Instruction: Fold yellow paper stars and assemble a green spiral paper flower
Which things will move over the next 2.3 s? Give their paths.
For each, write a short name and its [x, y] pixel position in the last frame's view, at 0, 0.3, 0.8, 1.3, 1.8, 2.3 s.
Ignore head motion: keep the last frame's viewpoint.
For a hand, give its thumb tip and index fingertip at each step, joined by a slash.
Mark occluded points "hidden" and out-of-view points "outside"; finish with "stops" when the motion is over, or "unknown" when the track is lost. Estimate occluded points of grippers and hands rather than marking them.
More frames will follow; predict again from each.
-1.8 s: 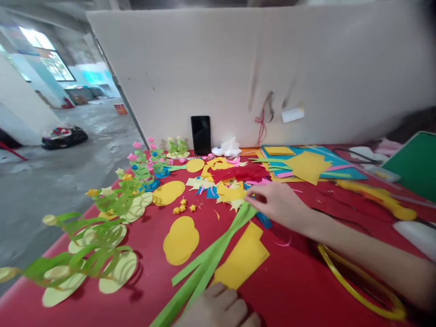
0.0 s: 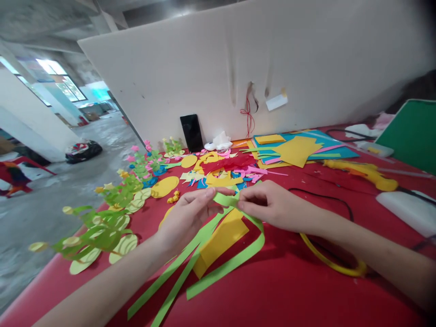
long green paper strip: [259, 243] [258, 244] [259, 249] [250, 261] [242, 293] [244, 283]
left hand: [215, 190]/[229, 194] [228, 209]/[233, 196] [234, 223]/[231, 202] [222, 214]/[227, 202] [224, 228]/[241, 206] [228, 222]/[236, 195]
right hand: [238, 206]/[257, 214] [242, 208]/[255, 217] [234, 211]/[253, 223] [229, 224]/[247, 237] [232, 225]/[246, 242] [231, 214]/[243, 233]

